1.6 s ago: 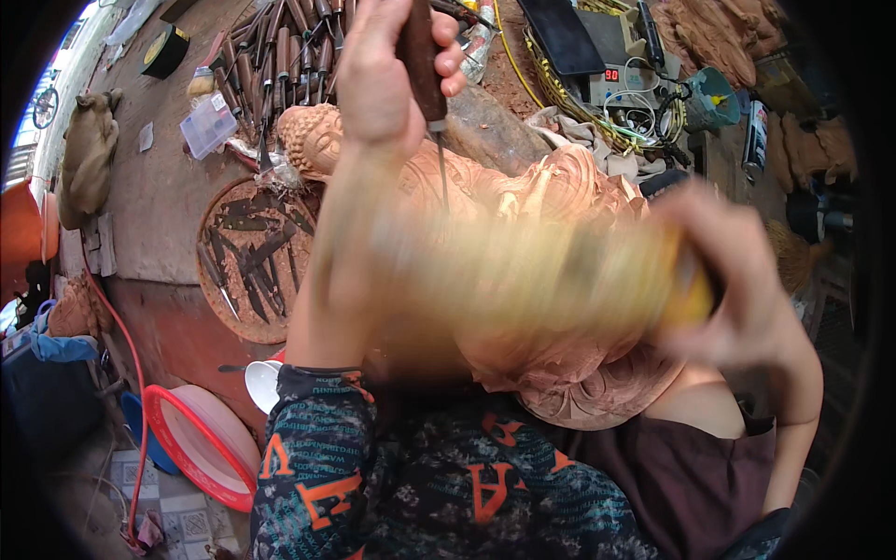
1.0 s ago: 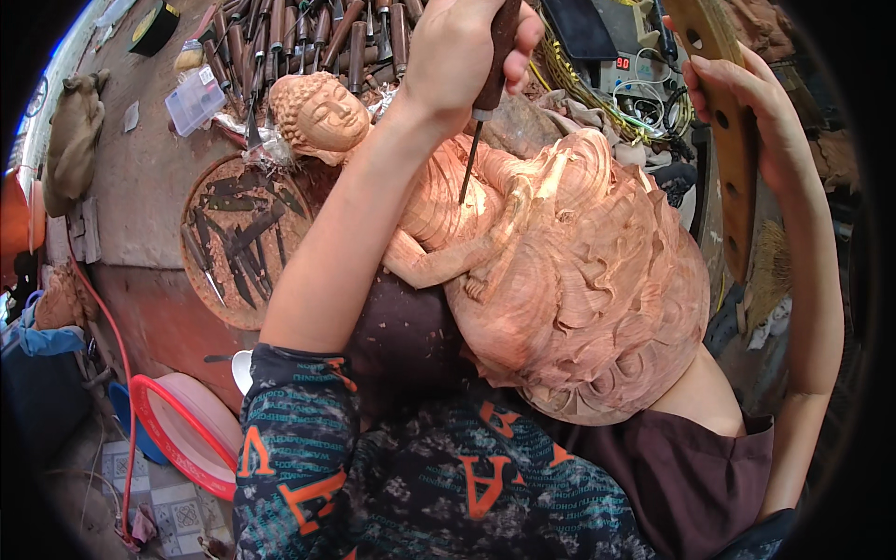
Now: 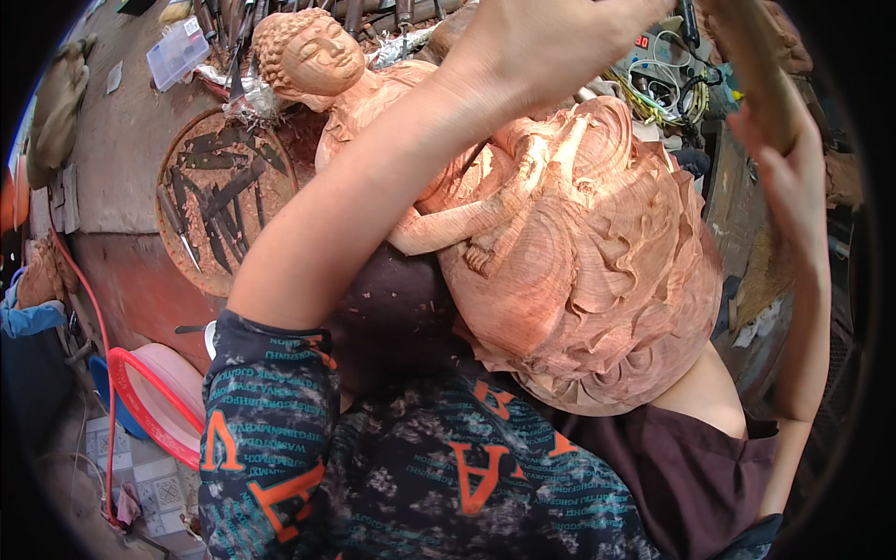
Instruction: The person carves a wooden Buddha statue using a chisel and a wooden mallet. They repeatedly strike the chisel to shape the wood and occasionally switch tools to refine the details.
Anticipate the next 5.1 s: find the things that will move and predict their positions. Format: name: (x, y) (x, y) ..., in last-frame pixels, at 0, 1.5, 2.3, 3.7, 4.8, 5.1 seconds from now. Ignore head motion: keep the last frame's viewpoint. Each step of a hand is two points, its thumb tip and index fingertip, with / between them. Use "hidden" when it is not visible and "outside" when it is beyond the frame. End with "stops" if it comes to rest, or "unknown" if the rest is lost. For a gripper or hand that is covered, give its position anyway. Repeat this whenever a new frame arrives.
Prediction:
chisel with dark wooden handle: (483, 144) outside (596, 55) (444, 5) (451, 38) (467, 96)
flat wooden mallet with holes: (759, 77) (815, 161) (828, 154) (708, 142) (721, 133) (726, 132)
left hand: outside (674, 16)/outside (692, 100)/(651, 28) outside outside outside
right hand: (741, 102)/(744, 74) (777, 148)/(780, 113) (785, 164)/(804, 104) (688, 202)/(695, 147) (692, 168)/(696, 123) (696, 157)/(702, 114)

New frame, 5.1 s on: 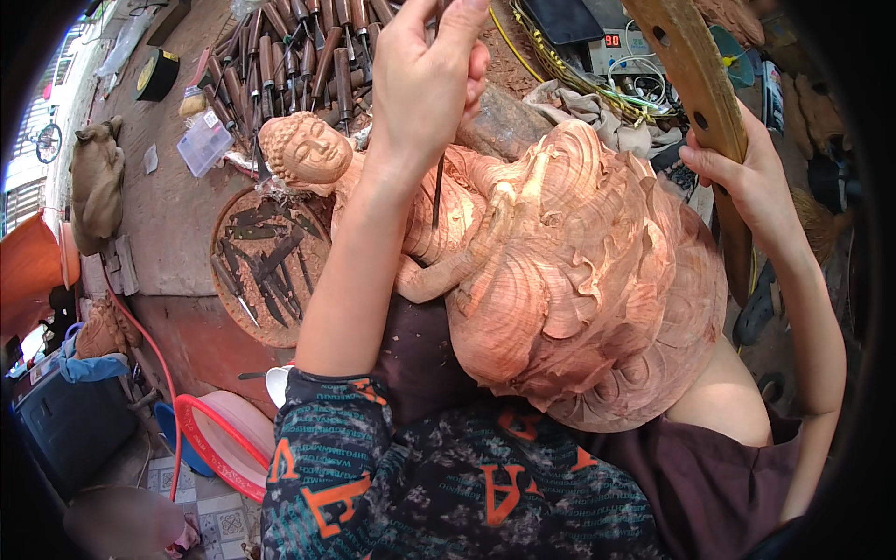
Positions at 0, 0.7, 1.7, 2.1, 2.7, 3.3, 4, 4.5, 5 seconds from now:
chisel with dark wooden handle: (442, 157) (494, 52) (513, 178) (506, 166) (499, 187) (489, 203) (494, 204) (487, 217) (471, 105)
flat wooden mallet with holes: (711, 112) (757, 134) (798, 140) (768, 123) (806, 161) (779, 160) (819, 199) (812, 188) (769, 175)
left hand: outside/(476, 7) (565, 32)/(559, 1) (666, 135)/(628, 85) (642, 97)/(601, 68) (655, 146)/(618, 99) (650, 170)/(613, 121) (657, 185)/(632, 135) (649, 212)/(634, 135) (528, 164)/(481, 77)
right hand: (685, 150)/(684, 101) (716, 162)/(724, 143) (744, 185)/(761, 100) (737, 184)/(750, 125) (743, 199)/(759, 143) (745, 206)/(766, 145) (761, 209)/(785, 140) (755, 221)/(773, 169) (736, 224)/(751, 185)

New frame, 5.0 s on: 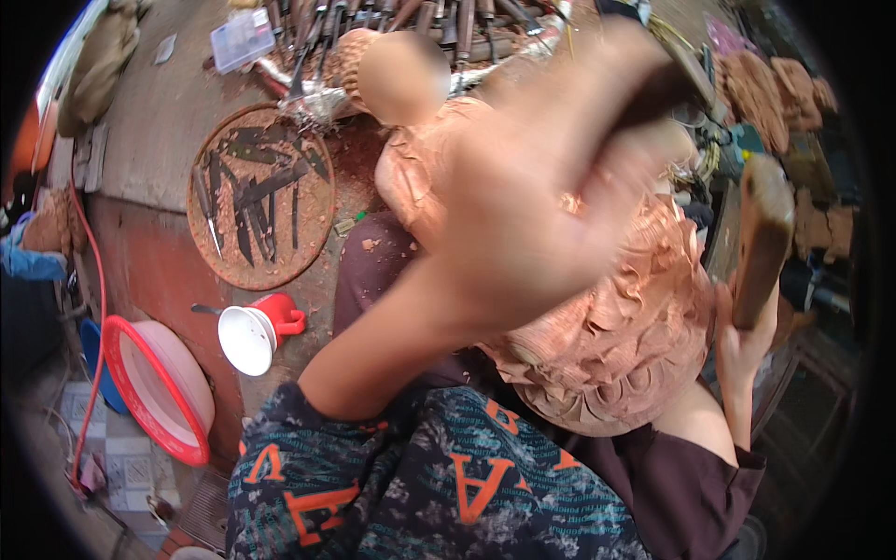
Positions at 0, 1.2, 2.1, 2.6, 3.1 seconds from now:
flat wooden mallet with holes: (757, 252) hidden hidden (626, 293) (626, 293)
left hand: (659, 173)/(658, 96) (290, 38)/(288, 1) (349, 12)/(354, 13) (249, 50)/(260, 37) (271, 210)/(276, 198)
right hand: (724, 281)/(745, 255) (612, 209)/(626, 190) (620, 227)/(635, 206) (670, 338)/(680, 315) (655, 418)/(654, 405)

